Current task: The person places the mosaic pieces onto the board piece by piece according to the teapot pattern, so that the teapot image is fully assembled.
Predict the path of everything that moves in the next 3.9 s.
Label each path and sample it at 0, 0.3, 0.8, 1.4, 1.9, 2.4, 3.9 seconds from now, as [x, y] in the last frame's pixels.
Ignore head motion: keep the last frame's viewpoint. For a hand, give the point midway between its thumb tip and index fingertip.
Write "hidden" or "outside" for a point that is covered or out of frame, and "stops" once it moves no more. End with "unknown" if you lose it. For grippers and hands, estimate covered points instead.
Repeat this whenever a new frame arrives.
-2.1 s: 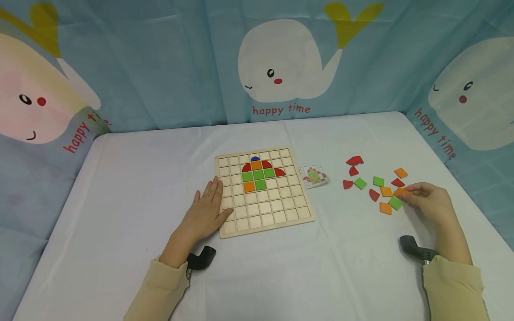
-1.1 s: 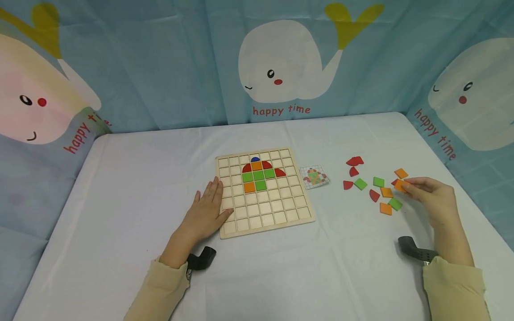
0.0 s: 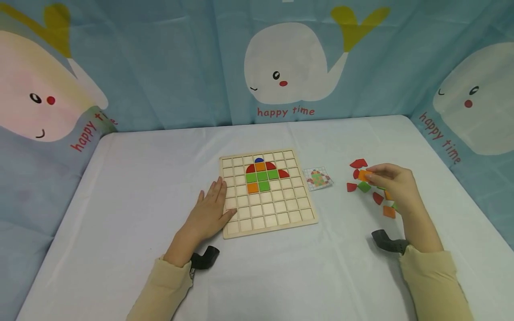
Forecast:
orange square tile: [364, 176] [354, 173] [340, 171] [325, 167] [309, 167] [293, 167] [275, 184]
right hand: [366, 172] [354, 171] [340, 168] [322, 164] [307, 165] [290, 164] [271, 182]

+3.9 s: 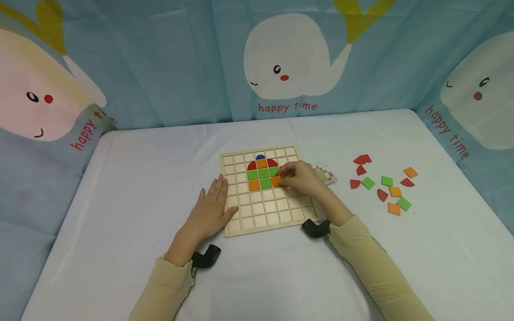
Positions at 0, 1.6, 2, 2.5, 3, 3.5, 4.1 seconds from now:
right hand: [273, 180] [304, 165] [320, 161] [338, 162] [357, 166] [379, 172] [405, 179]

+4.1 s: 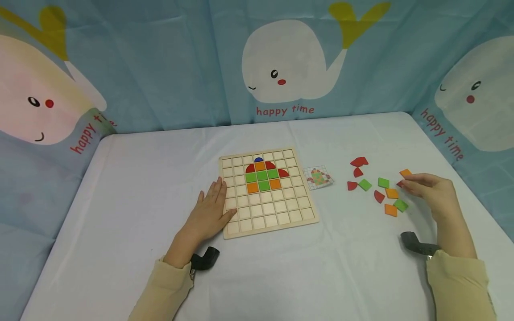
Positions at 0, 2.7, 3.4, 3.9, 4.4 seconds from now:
red quarter-circle tile: [401, 184] [401, 182] [405, 181] [404, 175] [384, 170]
right hand: [401, 180] [397, 182] [407, 180] [404, 172] [385, 167]

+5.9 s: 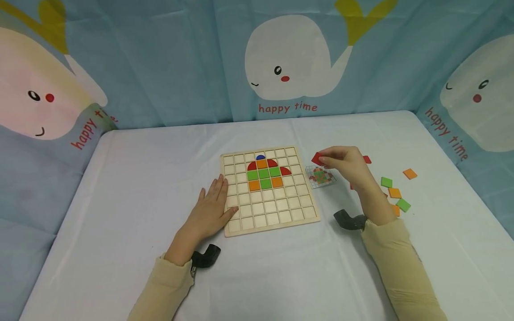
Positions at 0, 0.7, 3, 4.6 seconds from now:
red quarter-circle tile: [318, 159] [310, 161] [299, 180] [299, 180]
right hand: [316, 156] [307, 159] [312, 164] [346, 167]

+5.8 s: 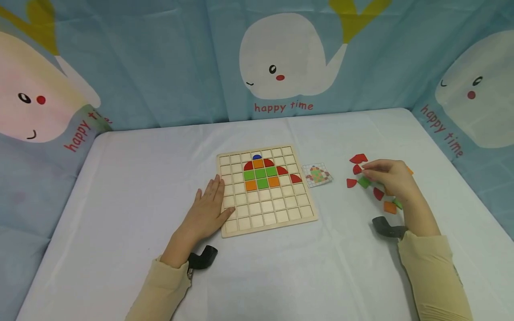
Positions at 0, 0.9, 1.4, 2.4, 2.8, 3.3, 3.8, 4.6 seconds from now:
green square tile: [383, 180] [383, 180] [383, 180] [383, 180] [382, 180] [382, 179] [384, 173] [376, 167]
right hand: [360, 169] [375, 168] [383, 171] [382, 180] [380, 181] [379, 179] [383, 170] [376, 165]

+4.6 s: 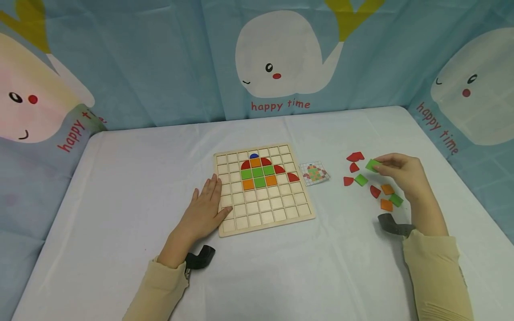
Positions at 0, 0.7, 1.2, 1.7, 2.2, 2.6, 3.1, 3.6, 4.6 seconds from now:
green square tile: [373, 165] [340, 168] [317, 169] [302, 171] [287, 177] [268, 187] [253, 195] stops
right hand: [373, 163] [340, 166] [314, 167] [300, 169] [283, 176] [264, 185] [247, 193] [245, 195] [273, 189]

